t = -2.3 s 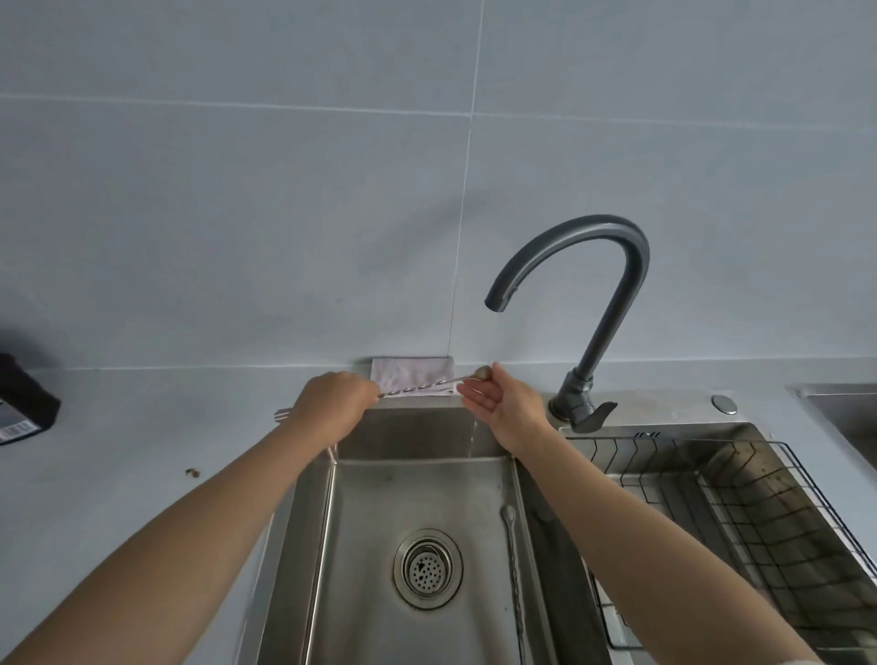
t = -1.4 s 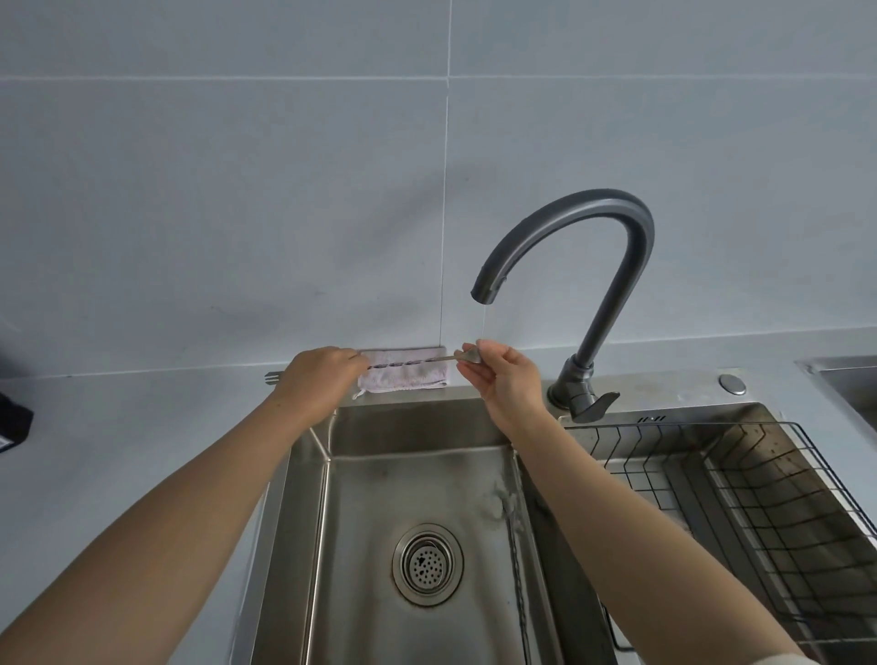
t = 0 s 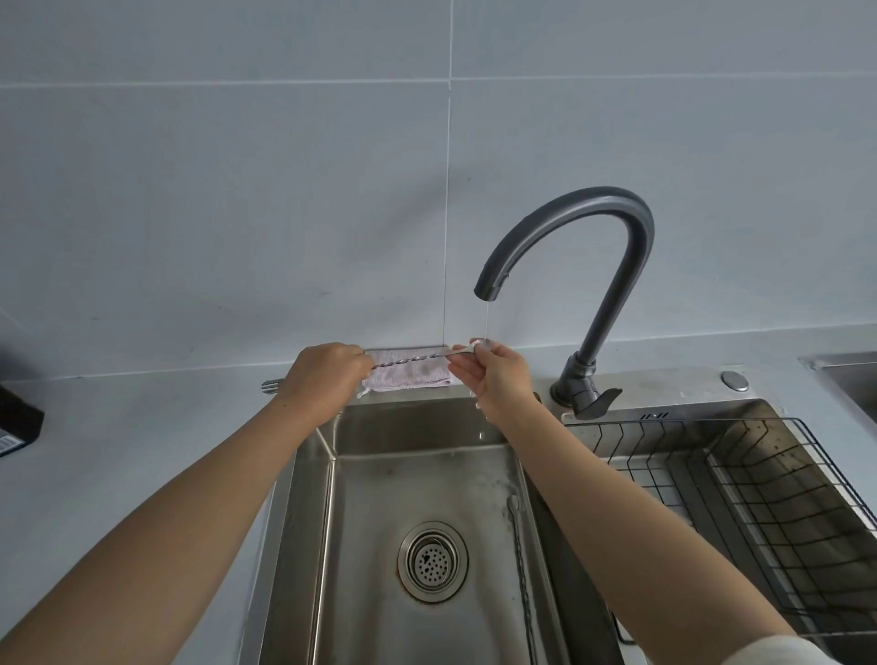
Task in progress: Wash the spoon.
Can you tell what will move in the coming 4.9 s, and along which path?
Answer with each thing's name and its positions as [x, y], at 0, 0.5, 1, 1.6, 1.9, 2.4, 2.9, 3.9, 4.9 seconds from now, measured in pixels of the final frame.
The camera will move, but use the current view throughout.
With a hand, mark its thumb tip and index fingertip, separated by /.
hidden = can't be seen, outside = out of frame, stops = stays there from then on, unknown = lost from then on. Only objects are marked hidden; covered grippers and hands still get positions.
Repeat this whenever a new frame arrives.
twisted metal bar spoon with fork end: [380, 366] [387, 366] [412, 356] [420, 356] [409, 357] [401, 362] [388, 357] [381, 360] [364, 371]
left hand: [324, 416]/[337, 402] [324, 412]/[341, 397] [347, 402]/[379, 376] [354, 405]/[375, 388] [343, 400]/[372, 383] [333, 411]/[360, 393] [324, 408]/[347, 390] [318, 410]/[337, 394] [298, 418]/[318, 404]
right hand: [471, 347]/[468, 344] [467, 346]/[470, 343] [463, 344]/[474, 346] [483, 337]/[466, 348] [470, 342]/[470, 346] [457, 346]/[448, 345] [472, 340]/[455, 348] [484, 333]/[483, 335] [478, 337]/[469, 340]

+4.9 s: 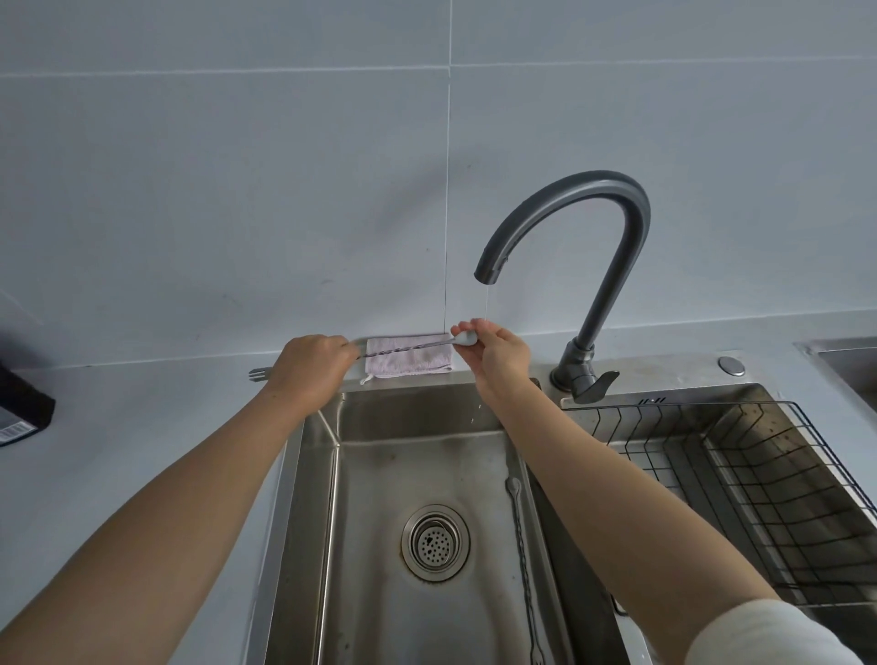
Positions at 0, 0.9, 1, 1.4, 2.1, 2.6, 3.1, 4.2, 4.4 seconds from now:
twisted metal bar spoon with fork end: [367, 355] [408, 341] [415, 338] [437, 324] [443, 317] [481, 295] [493, 297] [469, 344] [469, 347]
left hand: [304, 401]/[323, 387] [345, 391]/[381, 364] [355, 385]/[385, 368] [407, 331]/[412, 331] [395, 344]/[411, 333] [467, 316]/[476, 315] [483, 324]/[490, 324] [471, 377]/[463, 373] [466, 383]/[459, 383]
right hand: [478, 322]/[470, 324] [477, 317]/[467, 321] [480, 316]/[466, 321] [484, 317]/[478, 319] [472, 332]/[483, 337] [482, 320]/[474, 339] [485, 336]/[475, 347] [471, 308]/[471, 323] [471, 317]/[472, 322]

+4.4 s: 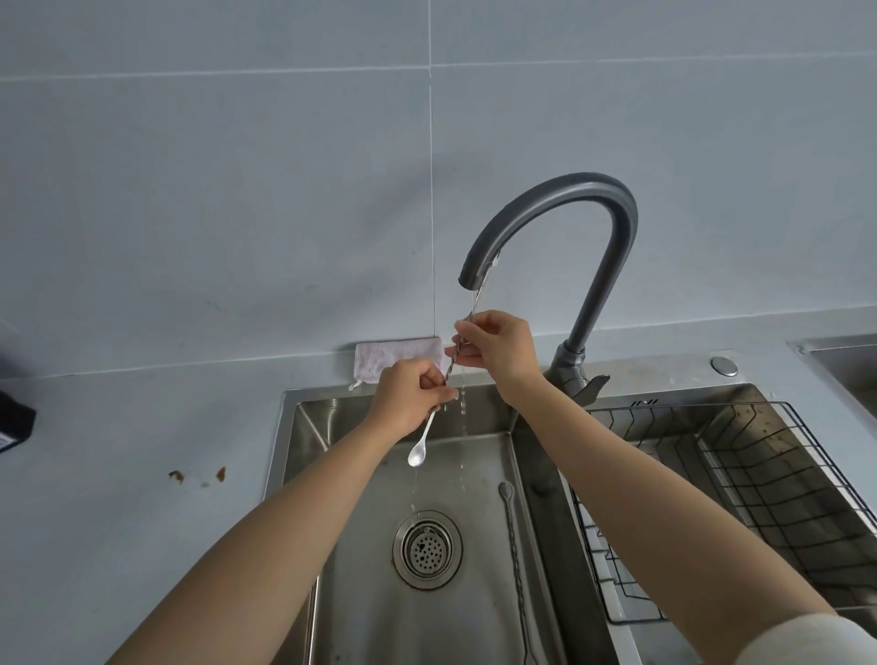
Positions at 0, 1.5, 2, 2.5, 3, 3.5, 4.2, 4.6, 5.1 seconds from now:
twisted metal bar spoon with fork end: [455, 354] [375, 384] [371, 379] [369, 367] [375, 367] [377, 369] [412, 353] [428, 349] [451, 335]
left hand: [453, 390]/[445, 392] [355, 390]/[346, 398] [346, 383]/[340, 390] [340, 366]/[336, 378] [351, 369]/[335, 396] [352, 374]/[337, 393] [386, 367]/[372, 384] [407, 360]/[393, 379] [434, 346]/[428, 361]
right hand: [457, 323]/[458, 329] [448, 337]/[456, 332] [458, 325]/[457, 332] [477, 321]/[455, 335] [479, 317]/[461, 320] [491, 308]/[459, 323] [458, 314]/[460, 318] [455, 315]/[452, 319] [452, 324]/[452, 318]

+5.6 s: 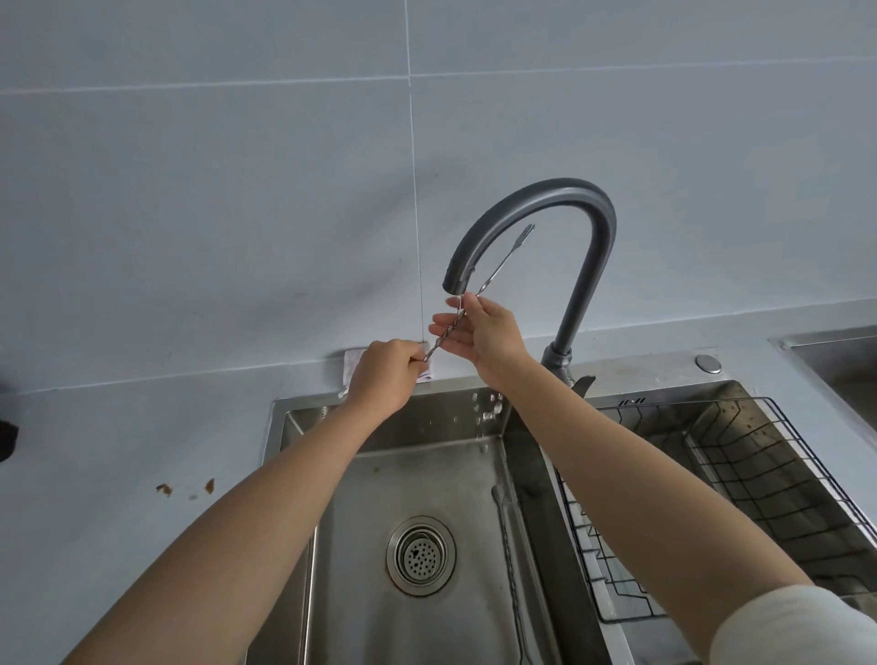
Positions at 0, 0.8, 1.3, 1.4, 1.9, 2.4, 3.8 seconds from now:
twisted metal bar spoon with fork end: [451, 329] [467, 302] [486, 275] [486, 268] [506, 261] [507, 244] [503, 253]
left hand: [421, 357]/[424, 367] [430, 350]/[425, 353] [439, 332]/[440, 338] [448, 327]/[446, 332] [464, 327]/[466, 320] [465, 307]/[458, 319] [462, 332]/[463, 334]
right hand: [466, 296]/[446, 305] [444, 322]/[443, 312] [475, 287]/[462, 281] [466, 290]/[461, 282] [478, 292]/[480, 272] [485, 265]/[486, 249] [490, 272]/[484, 252]

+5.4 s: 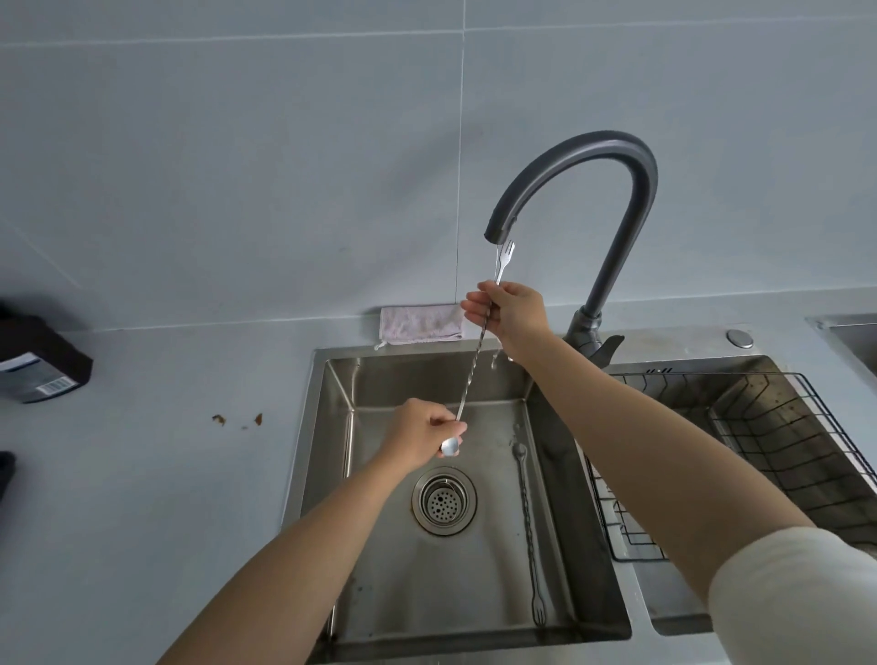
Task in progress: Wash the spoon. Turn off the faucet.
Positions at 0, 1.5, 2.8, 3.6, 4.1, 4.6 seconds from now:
twisted metal bar spoon with fork end: [478, 350] [500, 531] stops
left hand: [459, 424]/[456, 435] [497, 575]/[495, 568] [541, 176]/[533, 134] [557, 148]/[569, 124] [561, 164]/[562, 130] [506, 454]/[498, 447]
right hand: [486, 284]/[479, 290] [499, 492]/[501, 496] [607, 281]/[631, 284] [626, 281]/[609, 303] [613, 293]/[602, 305] [527, 430]/[519, 428]

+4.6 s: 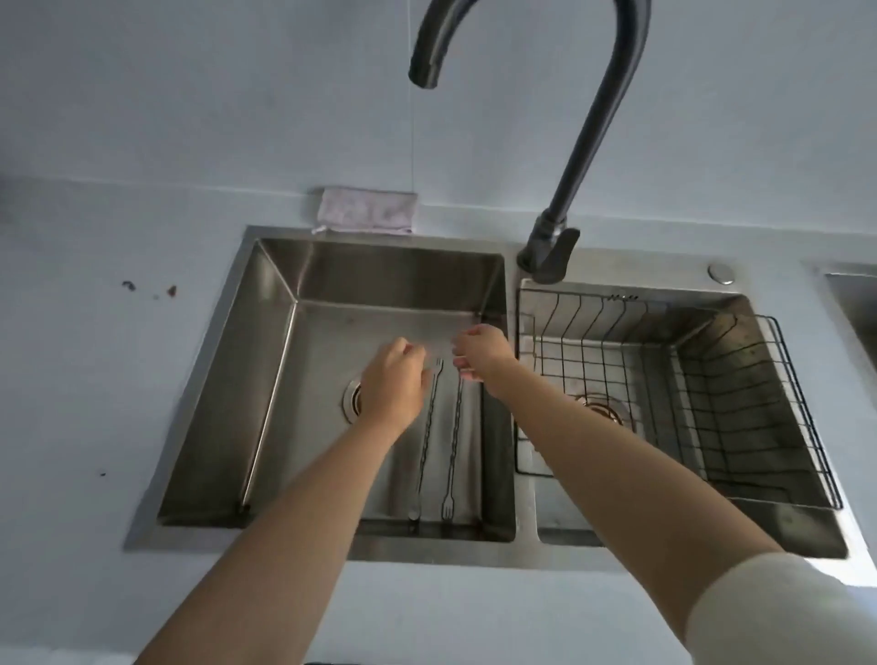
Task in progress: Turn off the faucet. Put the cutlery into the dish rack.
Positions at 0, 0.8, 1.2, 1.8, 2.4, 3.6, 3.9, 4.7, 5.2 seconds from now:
twisted metal bar spoon with fork end: [455, 439] [452, 440] [447, 439] [448, 343] [558, 350] [641, 448] [639, 449] [582, 449] hidden
left hand: [425, 364]/[421, 357] [443, 453]/[447, 456] [444, 450]/[449, 457] [432, 357]/[430, 353] [537, 391]/[539, 399] [605, 440]/[611, 441] [601, 441]/[607, 444] [400, 423]/[401, 423] [411, 449]/[410, 447]
right hand: [456, 344]/[450, 342] [456, 412]/[458, 413] [457, 413]/[456, 415] [480, 320]/[467, 309] [584, 358]/[556, 311] [684, 443]/[666, 439] [683, 452]/[663, 446] [443, 366]/[429, 362] [414, 412]/[408, 411]

